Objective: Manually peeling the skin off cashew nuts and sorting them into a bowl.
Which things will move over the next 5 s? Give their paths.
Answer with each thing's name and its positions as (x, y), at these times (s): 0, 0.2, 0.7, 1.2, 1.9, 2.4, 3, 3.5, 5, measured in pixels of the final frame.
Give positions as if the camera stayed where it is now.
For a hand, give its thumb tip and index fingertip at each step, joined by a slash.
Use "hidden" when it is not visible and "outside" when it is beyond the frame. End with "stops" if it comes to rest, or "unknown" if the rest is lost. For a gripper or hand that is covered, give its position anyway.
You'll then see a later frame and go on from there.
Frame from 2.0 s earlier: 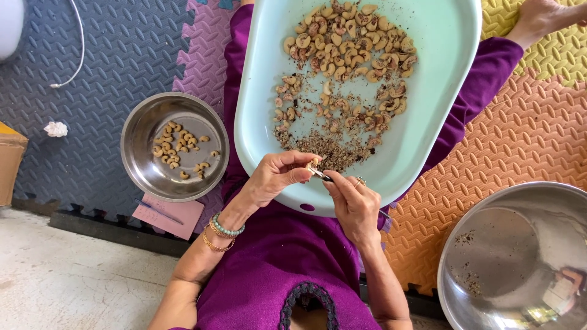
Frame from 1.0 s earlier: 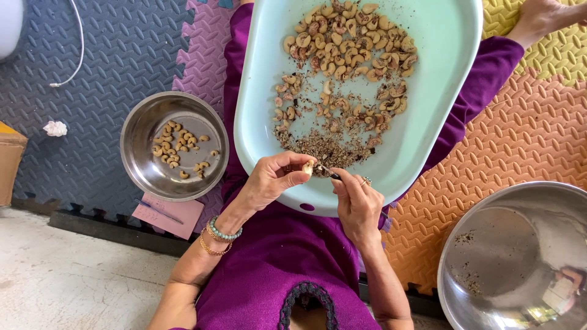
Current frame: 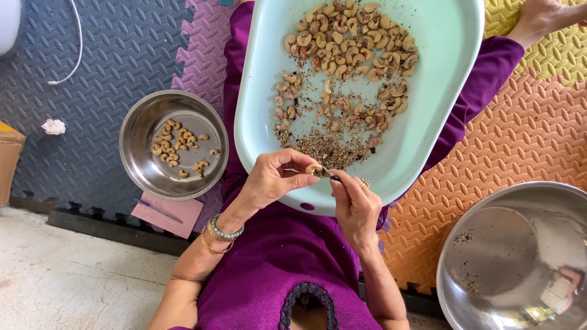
left hand: (316, 183)/(314, 164) (318, 182)/(317, 164) (318, 179)/(322, 164) (315, 173)/(318, 159) (318, 177)/(320, 165) (310, 171)/(317, 161) (306, 167)/(316, 159) (310, 171)/(318, 162) (308, 164)/(313, 155)

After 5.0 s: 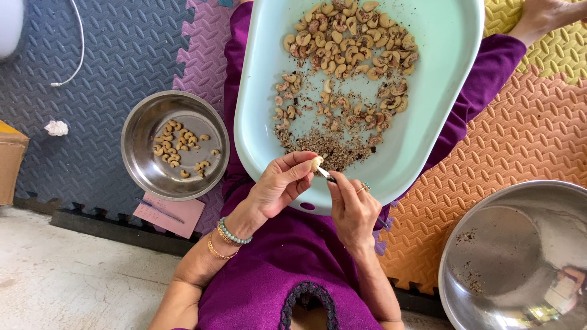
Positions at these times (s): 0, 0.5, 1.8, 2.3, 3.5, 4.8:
small black-handled peeling knife: (331, 179) (334, 173) (347, 180) (341, 181) (353, 175) (349, 170)
cashew nut: (316, 163) (320, 170) (326, 176) (324, 171) hidden hidden
left hand: (308, 164)/(313, 155) (313, 169)/(318, 160) (321, 178)/(324, 165) (320, 181)/(317, 167) (216, 165)/(217, 153) (332, 165)/(342, 148)
right hand: (333, 182)/(331, 173) (336, 177)/(335, 168) (333, 183)/(333, 175) (342, 185)/(337, 173) (353, 177)/(346, 170) (351, 174)/(343, 167)

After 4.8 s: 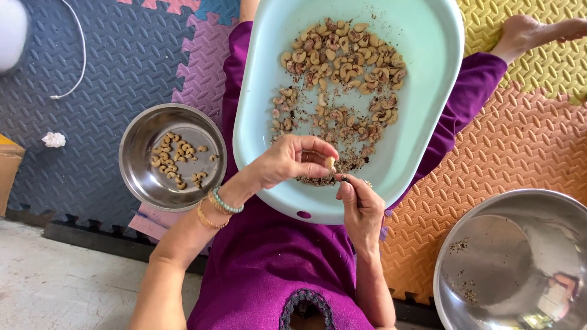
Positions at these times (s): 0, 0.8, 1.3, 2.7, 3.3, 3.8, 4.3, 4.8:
small black-handled peeling knife: (342, 179) (347, 187) (345, 192) (347, 194) (333, 200) (329, 197) (328, 193) (329, 192)
cashew nut: (329, 162) (332, 182) (330, 185) (328, 189) (322, 185) stops
left hand: (326, 174)/(335, 158) (325, 189)/(330, 174) (321, 196)/(326, 179) (322, 201)/(329, 181) (319, 198)/(328, 177) (317, 197)/(325, 177) (315, 193)/(322, 174) (316, 191)/(323, 172)
right hand: (344, 183)/(336, 176) (336, 186)/(336, 178) (335, 189)/(337, 181) (333, 193)/(332, 188) (335, 201)/(331, 196) (331, 200)/(328, 194) (331, 195)/(330, 189) (329, 193)/(327, 187)

